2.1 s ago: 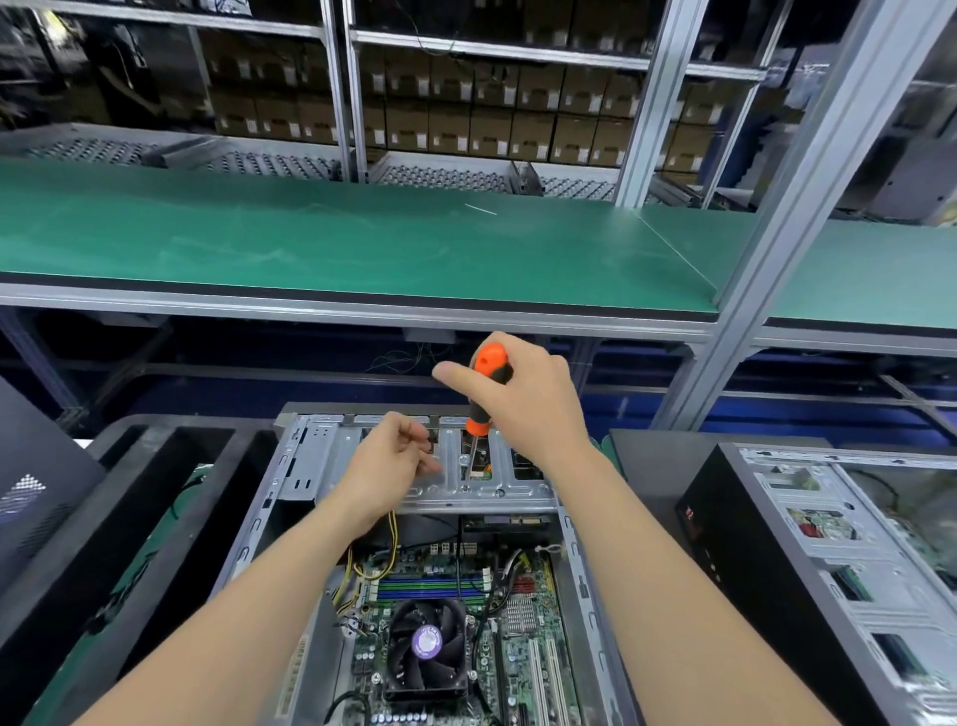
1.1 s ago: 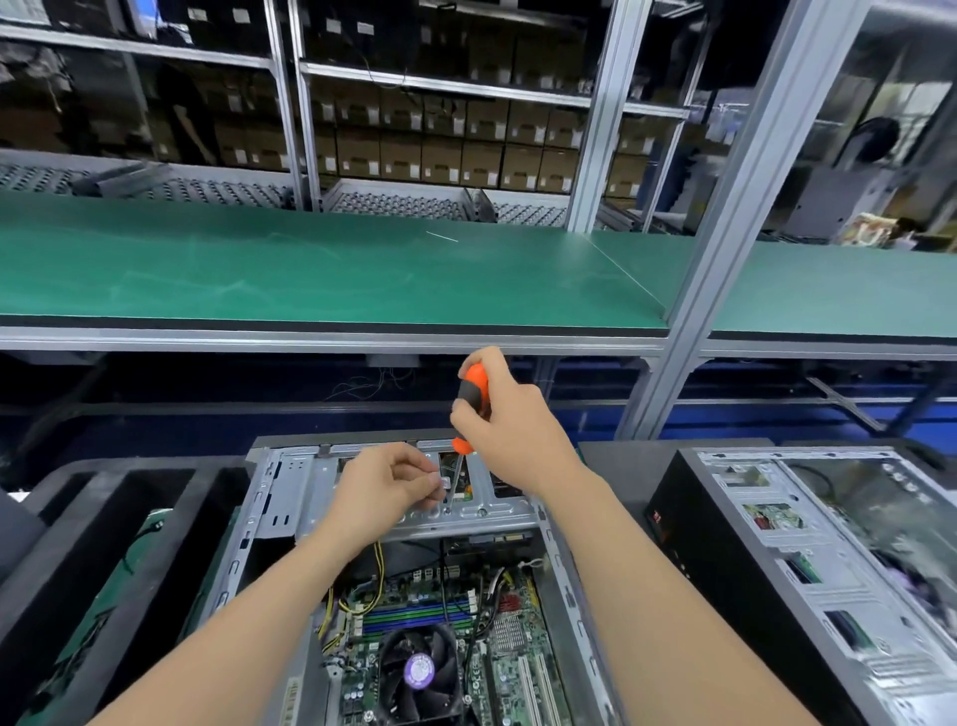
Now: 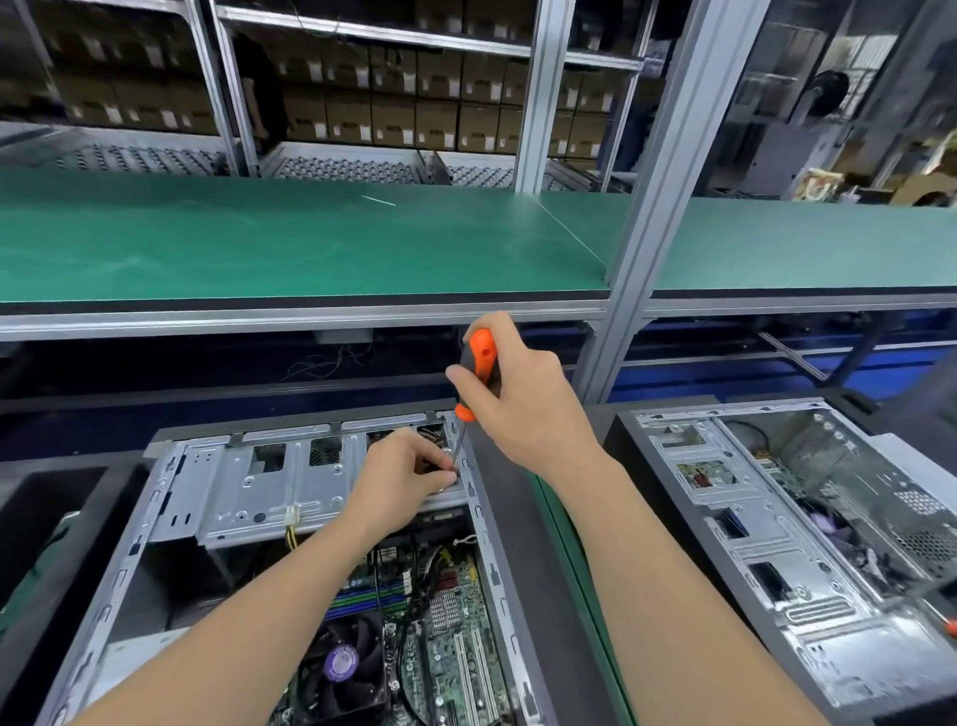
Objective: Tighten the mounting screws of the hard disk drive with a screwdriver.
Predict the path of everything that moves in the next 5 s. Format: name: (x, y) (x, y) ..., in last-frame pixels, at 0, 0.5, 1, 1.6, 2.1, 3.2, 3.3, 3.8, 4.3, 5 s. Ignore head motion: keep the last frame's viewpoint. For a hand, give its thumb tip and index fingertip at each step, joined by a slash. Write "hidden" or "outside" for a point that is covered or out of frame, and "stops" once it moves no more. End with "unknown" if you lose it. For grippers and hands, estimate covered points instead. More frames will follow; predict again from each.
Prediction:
left hand: (454, 475)/(450, 471) (450, 479)/(455, 474) (445, 477)/(453, 476) (450, 479)/(454, 476) (449, 480)/(453, 476) (451, 480)/(453, 477) (468, 472)/(455, 468) (467, 448)/(458, 445) (457, 436)/(468, 437) (464, 433)/(469, 431)
right hand: (455, 366)/(475, 346) (445, 370)/(463, 350) (439, 357)/(464, 349) (474, 358)/(491, 347) (473, 363)/(489, 346) (439, 351)/(446, 325) (432, 350)/(438, 320) (414, 349)/(436, 353) (433, 347)/(423, 332) (412, 369)/(440, 335)

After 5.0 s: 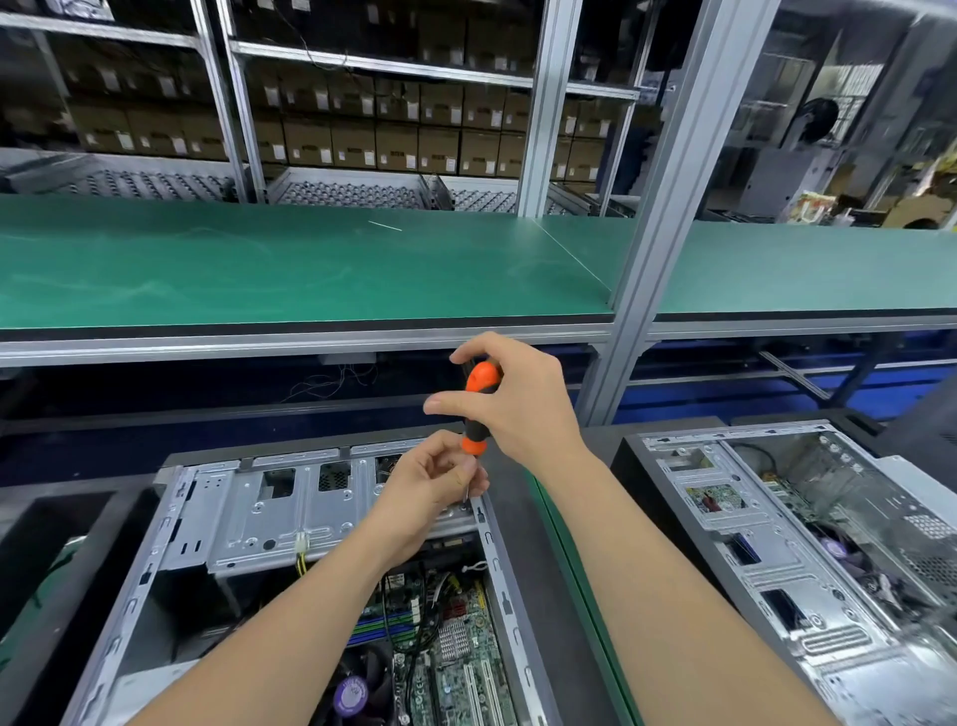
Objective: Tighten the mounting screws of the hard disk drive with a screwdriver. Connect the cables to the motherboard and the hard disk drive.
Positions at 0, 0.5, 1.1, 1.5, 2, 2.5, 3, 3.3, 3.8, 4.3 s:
orange and black screwdriver: (477, 425) (466, 440) (429, 437) (565, 530) (633, 725) outside hidden hidden hidden hidden
left hand: (474, 458)/(479, 456) (475, 454)/(488, 473) (448, 439)/(469, 442) (531, 443)/(541, 445) (558, 617)/(582, 608) (572, 580)/(588, 571) (288, 631)/(323, 590) outside outside outside
right hand: (425, 396)/(452, 362) (442, 379)/(461, 371) (449, 399)/(462, 376) (553, 491)/(557, 464) (585, 677)/(588, 641) (567, 640)/(591, 639) (380, 553)/(370, 548) (5, 654)/outside outside outside

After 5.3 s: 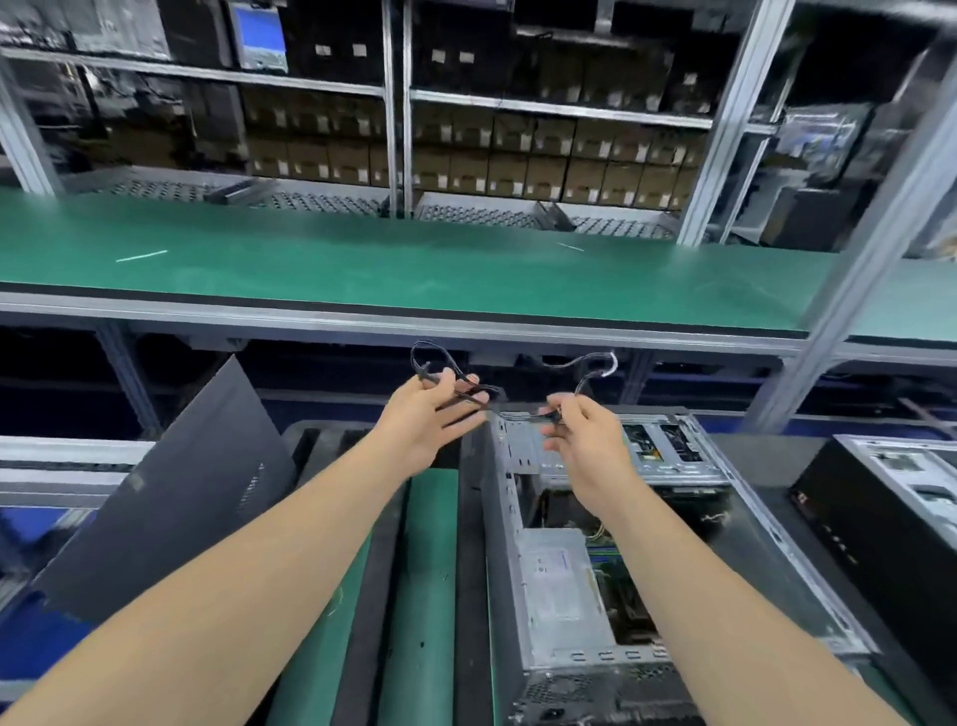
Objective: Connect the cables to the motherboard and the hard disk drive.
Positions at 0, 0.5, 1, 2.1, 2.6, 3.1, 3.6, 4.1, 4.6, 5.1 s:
black drive power cable: (505, 410) (665, 464) (702, 477) (743, 431) (746, 446) (711, 534) (693, 544) (700, 531) stops
left hand: (453, 374)/(457, 380) (590, 406)/(600, 416) (680, 443)/(649, 440) (694, 426)/(685, 455) (721, 503)/(705, 520) (695, 542)/(706, 557) (691, 521)/(685, 535) (702, 495)/(706, 511) (694, 490)/(700, 508) (692, 491)/(701, 510)
right hand: (565, 399)/(546, 408) (757, 435)/(760, 444) (752, 477)/(727, 467) (827, 397)/(801, 392) (830, 387)/(793, 376) (704, 479)/(703, 480) (712, 509)/(703, 521) (711, 500)/(708, 506) (713, 499)/(710, 504) (714, 497)/(700, 493)

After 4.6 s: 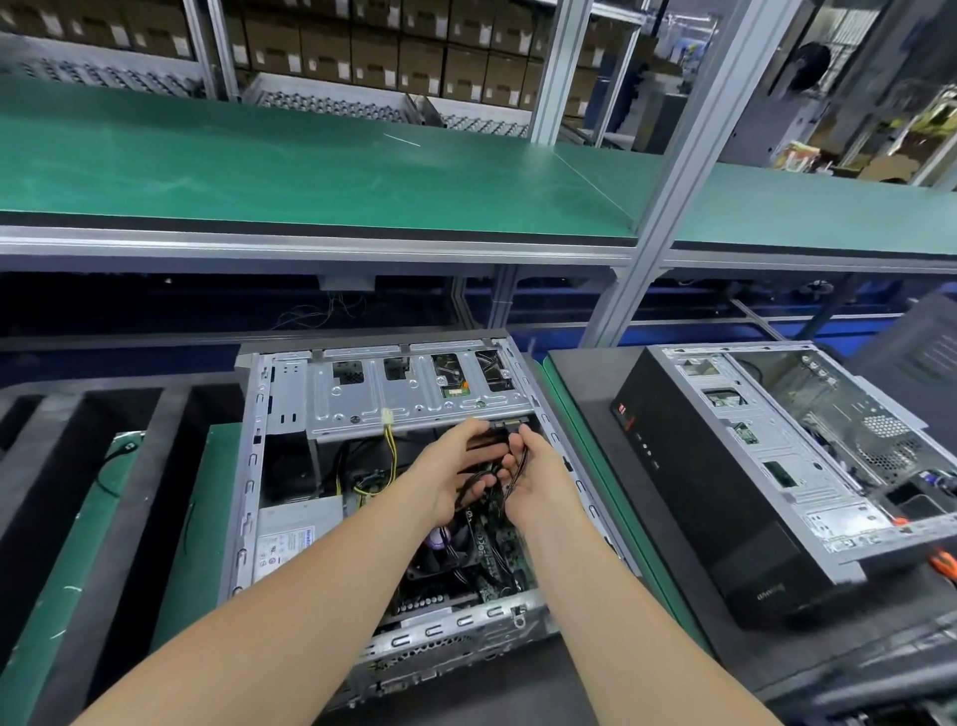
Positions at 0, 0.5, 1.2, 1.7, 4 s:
black drive power cable: (498, 464) (497, 463) (475, 481) (430, 472) (445, 448)
left hand: (491, 425)/(503, 441) (490, 425)/(503, 443) (469, 472)/(474, 472) (445, 423)/(446, 415) (412, 399)/(413, 397)
right hand: (514, 430)/(508, 438) (516, 428)/(499, 427) (482, 442)/(509, 455) (449, 486)/(453, 499) (454, 465)/(447, 461)

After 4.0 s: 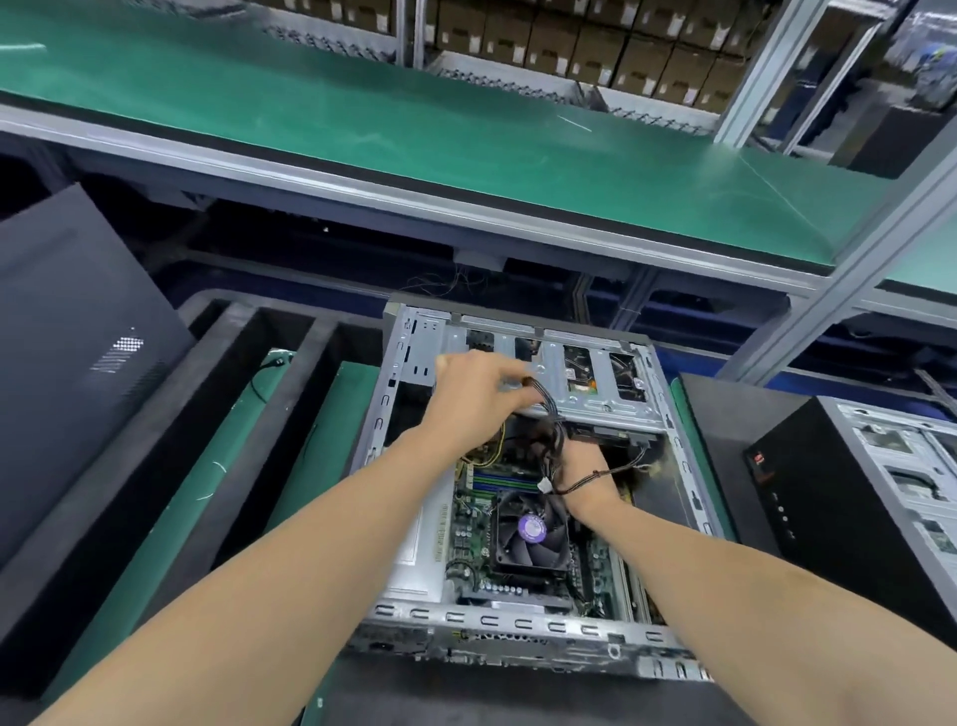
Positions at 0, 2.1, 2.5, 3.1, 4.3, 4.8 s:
black drive power cable: (556, 443) (561, 437) (556, 433) (564, 436) (556, 461) (560, 490)
yellow and black power lead: (492, 451) (492, 451) (492, 451) (492, 451) (492, 451) (503, 468)
left hand: (542, 384)/(543, 382) (537, 381)/(535, 380) (537, 380)/(531, 385) (539, 382)/(534, 381) (511, 425)/(545, 423) (474, 501)/(459, 522)

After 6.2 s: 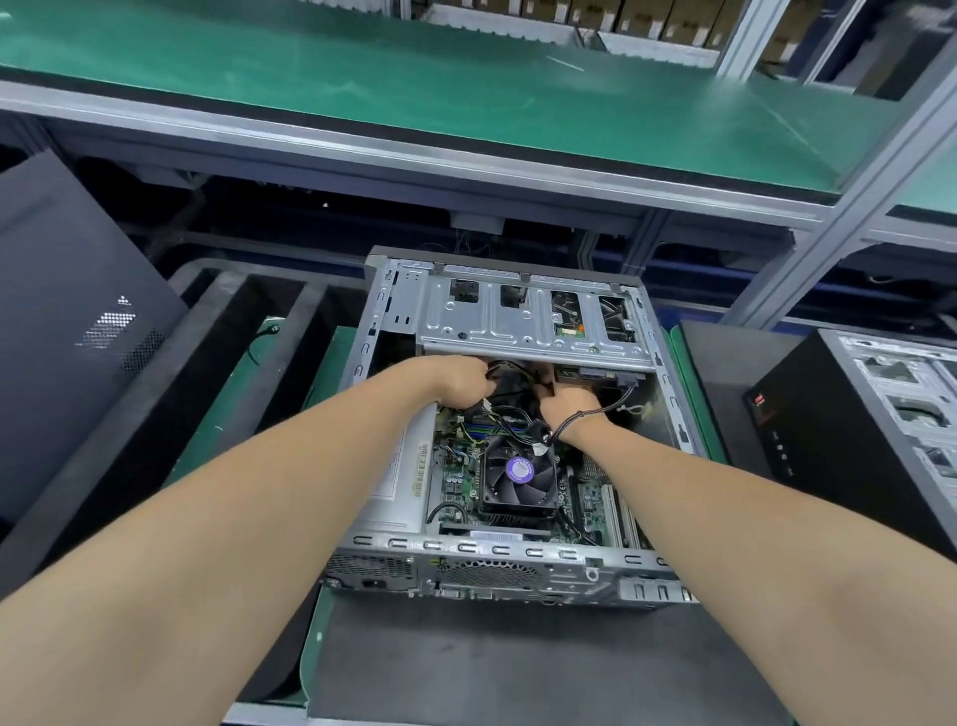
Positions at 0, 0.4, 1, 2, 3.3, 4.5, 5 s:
black drive power cable: (555, 434) (565, 436) (581, 436) (580, 437) (584, 437) hidden hidden
yellow and black power lead: (498, 415) (514, 376) (527, 406) (521, 395) (518, 402) hidden hidden
left hand: (493, 377)/(476, 380) (498, 395)/(488, 383) (484, 403)/(531, 410) (483, 402)/(504, 394) (473, 401)/(523, 381) (527, 379)/(520, 394) (526, 387)/(522, 385)
right hand: (544, 391)/(546, 397) (555, 392)/(553, 397) (564, 402)/(567, 402) (558, 392)/(556, 401) (557, 402)/(552, 394) unknown

